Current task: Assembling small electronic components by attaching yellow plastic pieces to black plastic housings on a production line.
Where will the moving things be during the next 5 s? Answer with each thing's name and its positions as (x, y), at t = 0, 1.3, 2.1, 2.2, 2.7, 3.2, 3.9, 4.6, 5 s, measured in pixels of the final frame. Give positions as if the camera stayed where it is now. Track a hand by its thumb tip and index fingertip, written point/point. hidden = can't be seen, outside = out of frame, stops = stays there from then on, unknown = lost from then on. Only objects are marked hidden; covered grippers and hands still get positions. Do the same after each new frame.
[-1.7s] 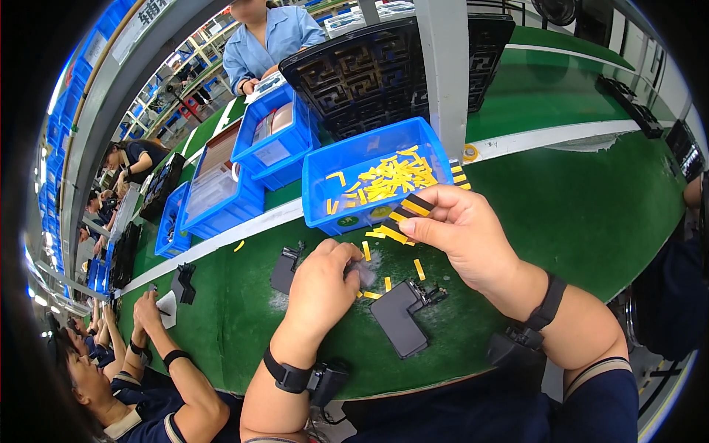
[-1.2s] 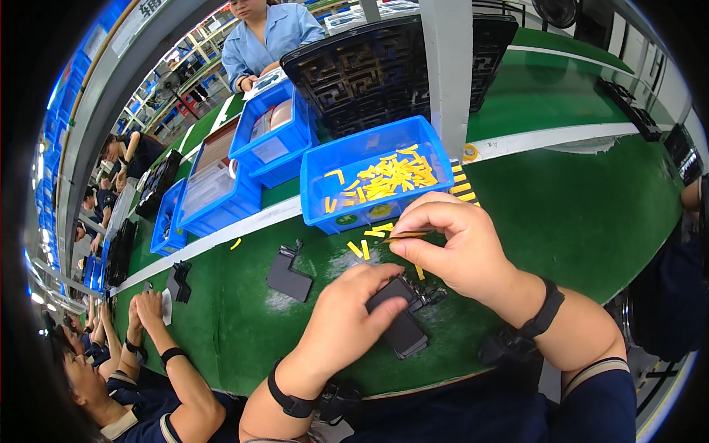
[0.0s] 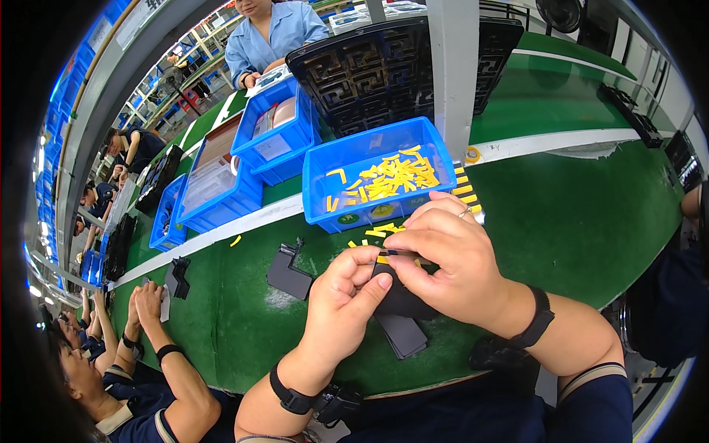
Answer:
yellow and black adhesive pad strip: (399, 255) (393, 252) (400, 269) (400, 273) (417, 241) (405, 241) (415, 223) (410, 211) (407, 221)
black L-shaped plastic housing: (401, 292) (392, 288) (390, 289) (390, 291) (390, 284) (391, 284) (383, 290) (387, 287) (300, 277)
left hand: (388, 277)/(385, 251) (379, 271)/(375, 248) (385, 279)/(370, 244) (387, 280)/(374, 242) (376, 270)/(377, 243) (379, 271)/(377, 244) (360, 264)/(370, 256) (363, 263)/(374, 252) (285, 239)/(293, 237)
right hand: (402, 258)/(400, 249) (405, 259)/(405, 251) (404, 270)/(404, 262) (399, 282)/(400, 271) (409, 244)/(410, 237) (403, 256)/(403, 244) (415, 233)/(401, 213) (404, 242)/(401, 238) (412, 237)/(395, 198)

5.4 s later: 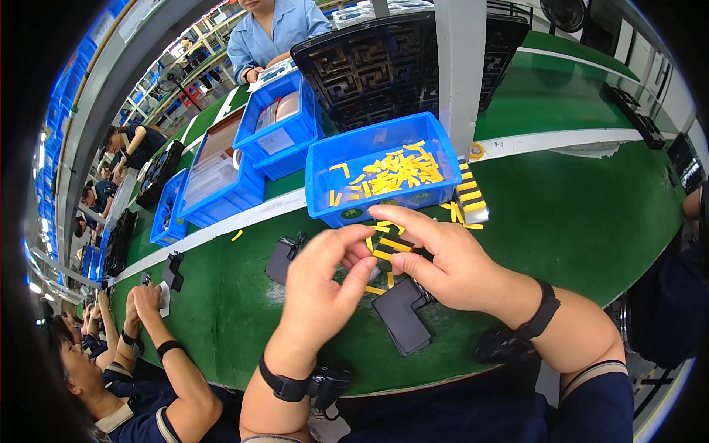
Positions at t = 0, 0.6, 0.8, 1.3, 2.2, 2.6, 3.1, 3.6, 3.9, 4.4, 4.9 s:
yellow and black adhesive pad strip: (392, 248) (409, 223) (404, 235) (394, 256) (399, 248) (406, 230) (400, 247) (399, 248) (400, 248) (400, 248) (408, 246)
black L-shaped plastic housing: (400, 313) (400, 313) (400, 313) (400, 313) (400, 313) (409, 311) (404, 291) stops
left hand: (367, 261)/(363, 233) (357, 260)/(356, 253) (371, 257)/(371, 248) (371, 258)/(369, 254) (347, 242)/(348, 238) (422, 334)/(407, 263) (391, 269)/(391, 254) (392, 270)/(393, 249) (391, 271)/(392, 249) (392, 271)/(393, 250) (396, 275)/(391, 252)
right hand: (399, 259)/(378, 204) (411, 217)/(399, 225) (405, 228)/(395, 234) (392, 253)/(390, 260) (399, 245)/(381, 242) (407, 228)/(393, 227) (407, 247)/(401, 235) (409, 247)/(402, 238) (407, 246)/(404, 242) (407, 249)/(404, 242) (407, 253)/(408, 242)

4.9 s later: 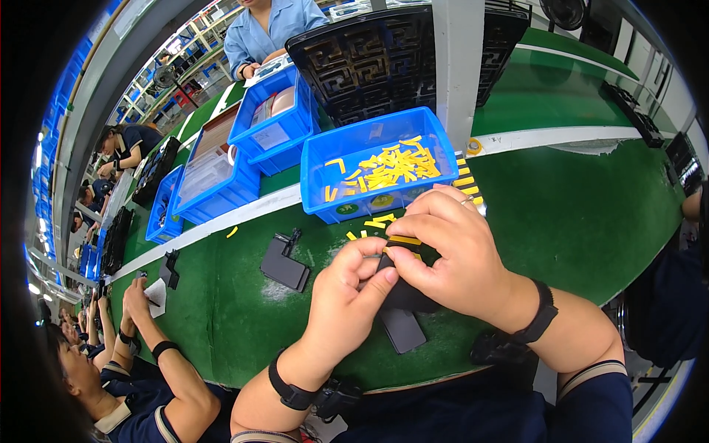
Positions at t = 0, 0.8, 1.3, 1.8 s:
yellow and black adhesive pad strip: (403, 241) (401, 266) (390, 267) (409, 239)
black L-shaped plastic housing: (402, 289) (388, 280) (390, 282) (391, 273)
left hand: (392, 272)/(386, 248) (379, 263)/(377, 237) (391, 269)/(382, 230) (386, 263)/(381, 234)
right hand: (403, 249)/(404, 237) (407, 260)/(403, 254) (399, 265)/(402, 259) (405, 242)/(409, 232)

